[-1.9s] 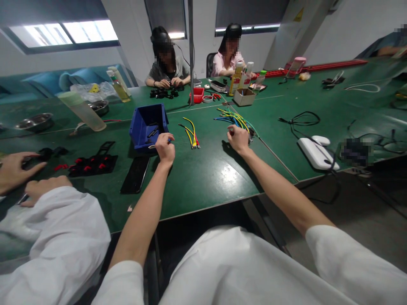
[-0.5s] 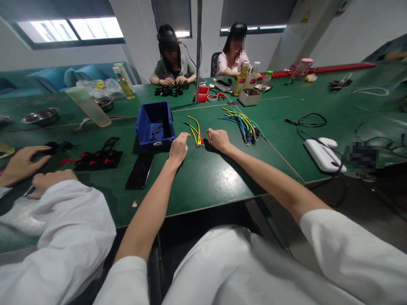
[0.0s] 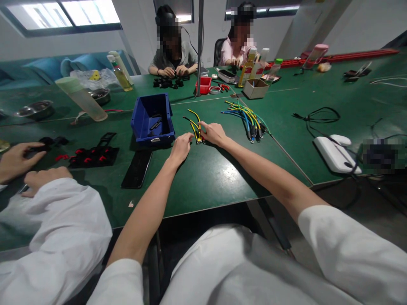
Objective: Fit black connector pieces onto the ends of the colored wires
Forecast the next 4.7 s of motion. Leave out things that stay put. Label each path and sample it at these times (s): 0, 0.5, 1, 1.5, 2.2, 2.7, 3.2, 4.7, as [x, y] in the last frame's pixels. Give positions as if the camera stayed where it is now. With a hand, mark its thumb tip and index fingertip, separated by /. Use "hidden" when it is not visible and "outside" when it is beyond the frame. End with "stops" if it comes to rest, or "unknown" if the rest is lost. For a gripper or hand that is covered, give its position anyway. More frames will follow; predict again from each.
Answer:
long yellow-green wire: [198, 119] [202, 120] [204, 121] [204, 115] [210, 114] [212, 113] stops
right hand: [201, 130]/[200, 125] [199, 132]/[202, 131] [205, 130]/[203, 128] [205, 124]/[205, 121] [206, 121]/[206, 125] [209, 120]/[209, 127] [208, 125]/[206, 130] [209, 123]/[210, 130]

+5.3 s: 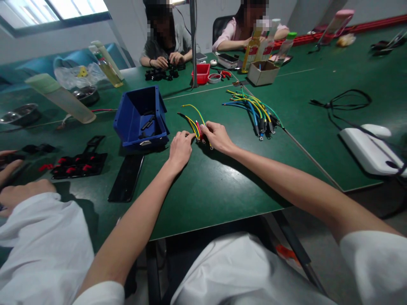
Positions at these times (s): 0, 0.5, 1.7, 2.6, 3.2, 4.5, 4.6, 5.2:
long yellow-green wire: [201, 117] [205, 101] [217, 102] [223, 103] [225, 100] [223, 101] stops
left hand: [189, 141]/[196, 135] [189, 140]/[191, 139] [196, 138]/[198, 134] stops
right hand: [201, 124]/[206, 135] [207, 118]/[203, 123] [202, 131]/[204, 118] [203, 130]/[211, 121] [203, 131]/[209, 121] stops

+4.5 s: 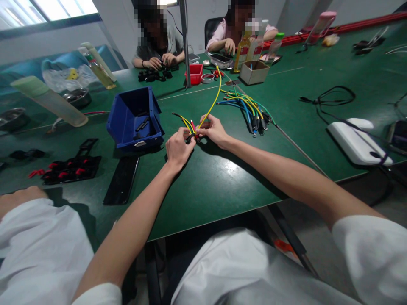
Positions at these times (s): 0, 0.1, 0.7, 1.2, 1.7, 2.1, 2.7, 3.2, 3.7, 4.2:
long yellow-green wire: [216, 100] [217, 100] [218, 102] [218, 103] [219, 107] [221, 107] stops

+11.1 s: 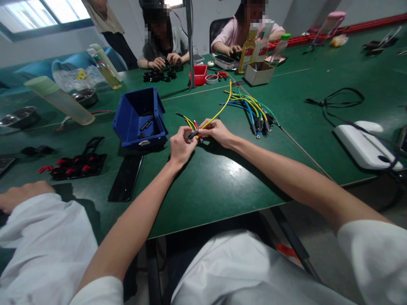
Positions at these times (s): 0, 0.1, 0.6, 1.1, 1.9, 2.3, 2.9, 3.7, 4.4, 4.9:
long yellow-green wire: [225, 106] [224, 106] [225, 106] [225, 107] [225, 107] [225, 107] [224, 105] [214, 95] [211, 92] [207, 92]
left hand: [195, 139]/[192, 132] [195, 139]/[192, 132] [195, 139]/[192, 132] [195, 139]/[193, 132] [195, 139]/[194, 134] [196, 139]/[196, 137] [198, 136]/[198, 139] stops

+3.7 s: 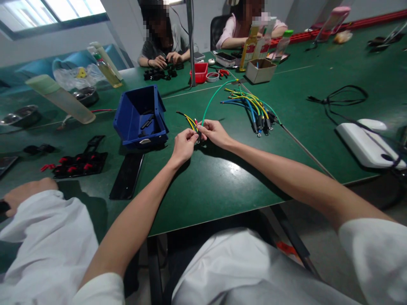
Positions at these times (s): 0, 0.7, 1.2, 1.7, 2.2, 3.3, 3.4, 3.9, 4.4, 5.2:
long yellow-green wire: [214, 93] [211, 90] [208, 90] [204, 88] [195, 84] [191, 91] [190, 91] [200, 87] [211, 88] [211, 93]
left hand: [198, 135]/[198, 139] [199, 136]/[200, 139] [200, 136]/[200, 138] [200, 136]/[200, 138] [197, 138]/[200, 139] [197, 141]/[198, 139] [198, 142]/[198, 139] stops
right hand: [196, 128]/[198, 132] [195, 131]/[198, 131] [196, 132]/[194, 127] [195, 133]/[195, 131] [197, 133]/[196, 131] [202, 133]/[200, 130] [203, 133]/[200, 130] [214, 134]/[209, 129] [224, 128]/[219, 122] [231, 124]/[226, 109]

